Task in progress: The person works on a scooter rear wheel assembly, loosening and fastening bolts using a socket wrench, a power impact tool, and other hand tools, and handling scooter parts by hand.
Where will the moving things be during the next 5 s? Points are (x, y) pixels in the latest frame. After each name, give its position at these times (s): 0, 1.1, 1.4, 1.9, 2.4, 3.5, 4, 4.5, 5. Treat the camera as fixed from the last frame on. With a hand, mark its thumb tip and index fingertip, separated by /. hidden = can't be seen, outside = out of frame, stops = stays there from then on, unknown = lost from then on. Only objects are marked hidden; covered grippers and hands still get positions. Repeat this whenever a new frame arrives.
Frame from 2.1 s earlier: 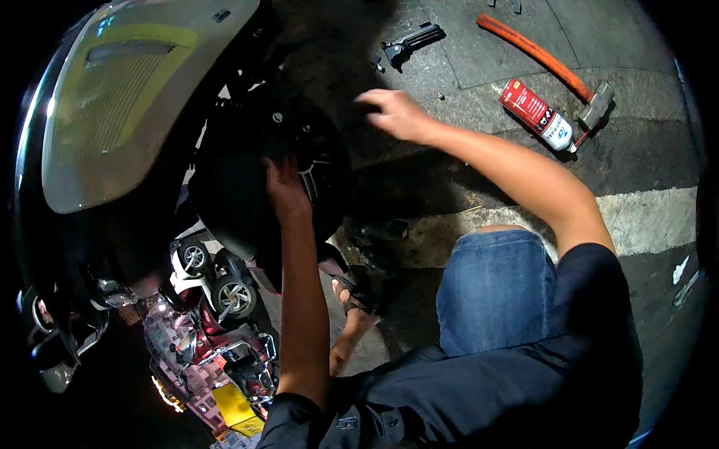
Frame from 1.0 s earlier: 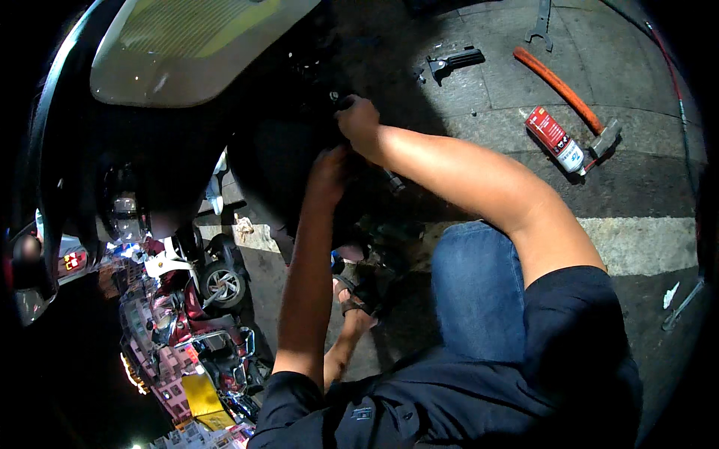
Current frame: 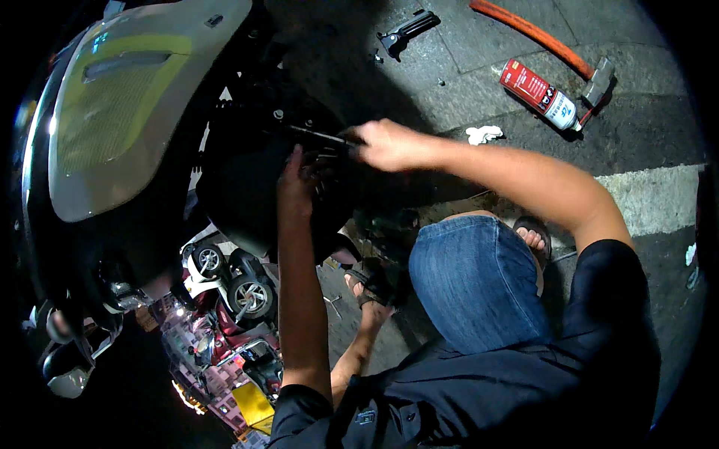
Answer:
metal socket wrench: (326, 137) (316, 96) (315, 93) (324, 93) (321, 99) (316, 98) (319, 93) (312, 95) (310, 98)
left hand: (302, 150)/(313, 148) (280, 157)/(294, 146) (285, 153)/(295, 142) (293, 144)/(310, 135) (295, 137)/(308, 128) (284, 146)/(296, 134) (267, 148)/(284, 130) (269, 148)/(286, 133) (276, 144)/(291, 130)
right hand: (356, 152)/(346, 139) (326, 88)/(328, 73) (329, 83)/(331, 69) (335, 84)/(349, 72) (340, 90)/(348, 71) (324, 92)/(333, 77) (322, 92)/(329, 80) (327, 94)/(327, 84) (320, 92)/(321, 86)

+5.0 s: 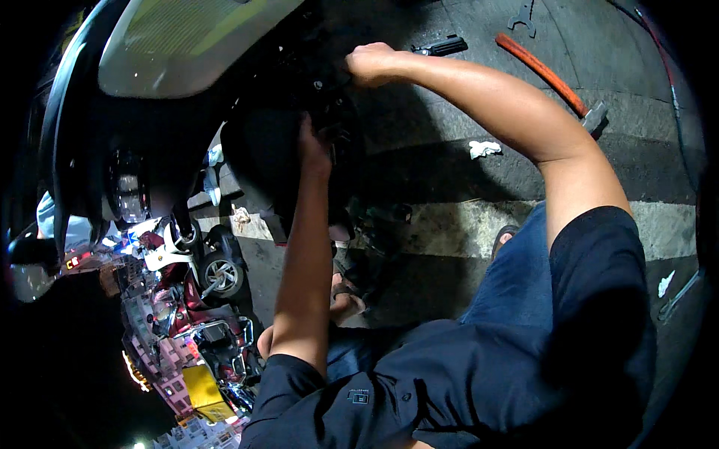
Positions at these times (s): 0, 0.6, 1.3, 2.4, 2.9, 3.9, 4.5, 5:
metal socket wrench: (346, 81) (371, 83) (244, 198) (115, 246) (263, 124) (74, 250) (84, 264) (95, 258)
left hand: (304, 112)/(319, 105) (333, 108)/(345, 101) (216, 163)/(226, 151) (290, 124)/(308, 111) (289, 131)/(302, 121) (282, 135)/(281, 125) (284, 132)/(288, 127) (280, 132)/(292, 128)
right hand: (357, 78)/(357, 73) (391, 75)/(414, 66) (240, 205)/(245, 190) (141, 227)/(137, 218) (260, 136)/(264, 125) (83, 240)/(64, 235) (84, 232)/(75, 230) (96, 225)/(85, 225)

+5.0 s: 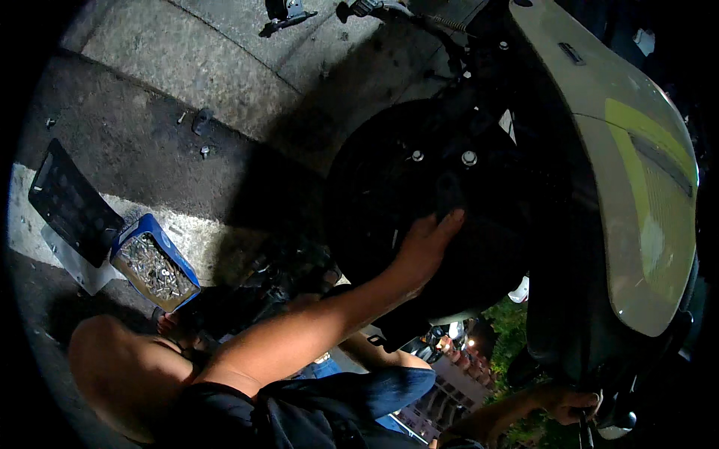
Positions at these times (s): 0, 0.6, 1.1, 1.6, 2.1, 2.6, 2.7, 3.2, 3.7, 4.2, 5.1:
metal socket wrench: (585, 430) (583, 430) (580, 429) (580, 429) (578, 430) (579, 430) (579, 428) (578, 432) (507, 420) (407, 383) (435, 295)
small silver bolt: (204, 150) (204, 150) (204, 150) (204, 150) (204, 150) (204, 150) (204, 150) (204, 150) (204, 150) (254, 186) (483, 326)
left hand: (457, 208)/(461, 224) (462, 212)/(467, 229) (464, 215)/(466, 226) (456, 228)/(449, 234) (459, 230)/(456, 237) (465, 210)/(466, 224) (467, 208)/(468, 222) (457, 209)/(471, 223) (452, 219)/(444, 229) (222, 134)/(211, 116) (460, 255)/(466, 246)
right hand: (597, 399)/(599, 395) (597, 399)/(598, 395) (596, 403)/(597, 400) (595, 399)/(596, 397) (594, 399)/(596, 396) (596, 401)/(598, 398) (596, 400)/(598, 397) (594, 399)/(595, 396) (327, 303)/(332, 296) (452, 370)/(462, 369) (430, 326)/(425, 312)

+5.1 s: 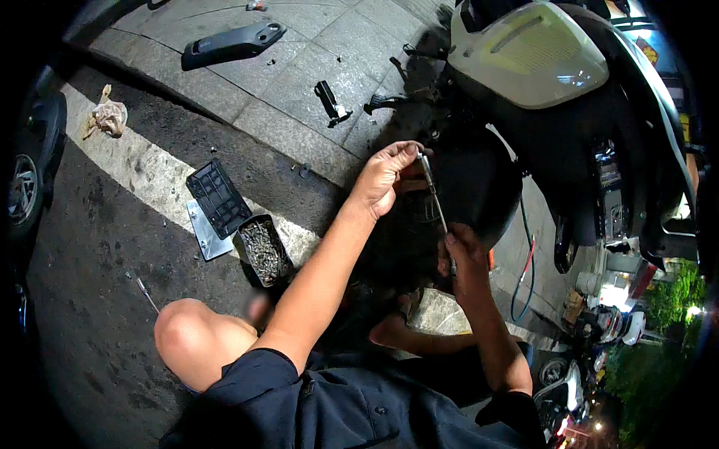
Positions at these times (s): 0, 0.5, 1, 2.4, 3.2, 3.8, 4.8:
metal socket wrench: (436, 202) (396, 200) (401, 163) (361, 104) (362, 103) (372, 97) (381, 95)
small silver bolt: (420, 153) (379, 140) (405, 135) hidden hidden hidden hidden
left hand: (408, 144)/(416, 146) (382, 137)/(389, 140) (406, 136)/(408, 137) (437, 158)/(441, 151) (366, 97)/(365, 96) (371, 92)/(369, 93) (374, 90)/(370, 88)
right hand: (449, 235)/(443, 229) (406, 224)/(393, 220) (400, 190)/(403, 170) (361, 113)/(373, 99) (377, 105)/(378, 94) (386, 116)/(393, 102) (386, 116)/(392, 99)

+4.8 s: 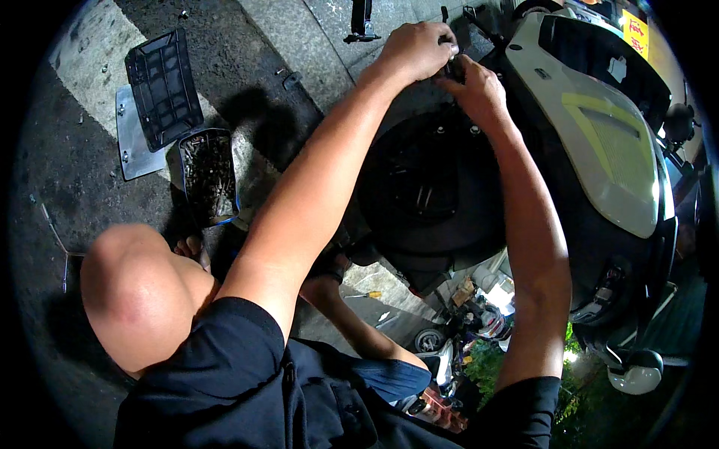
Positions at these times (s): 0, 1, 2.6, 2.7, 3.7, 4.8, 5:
metal socket wrench: (453, 56) (456, 60) (499, 183) (490, 212) hidden hidden hidden
right hand: (442, 80)/(456, 65) (447, 79)/(456, 65) (463, 202)/(478, 176) (457, 237)/(471, 207) (402, 282)/(393, 268) (486, 166)/(485, 144) (480, 160)/(478, 135)

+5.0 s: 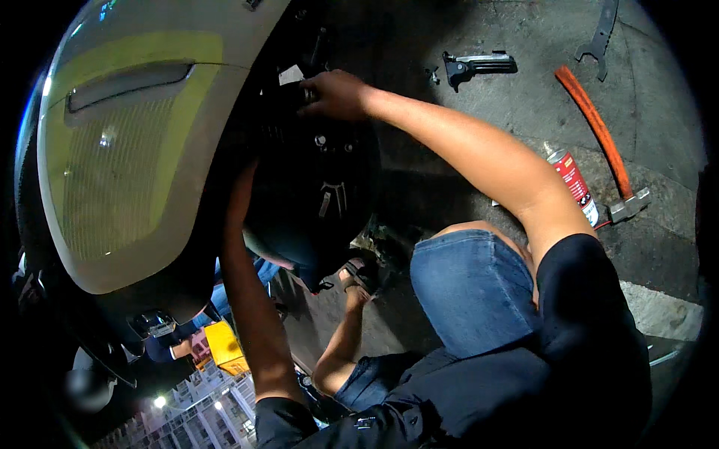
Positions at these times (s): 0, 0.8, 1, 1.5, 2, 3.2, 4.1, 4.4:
black folding footrest bracket: (479, 65) (479, 65) (479, 65) (479, 65) (479, 65) (479, 65) (485, 65) (457, 65)
left hand: (255, 170)/(245, 176) (277, 264)/(279, 247) (304, 274)/(316, 256) (364, 268)/(352, 252) (262, 257)/(234, 244) unknown
right hand: (298, 117)/(297, 92) (298, 112)/(300, 88) (303, 112)/(308, 90) (306, 106)/(310, 79) (309, 107)/(312, 77) (435, 77)/(432, 75) (480, 78)/(478, 73) (451, 53)/(449, 39)

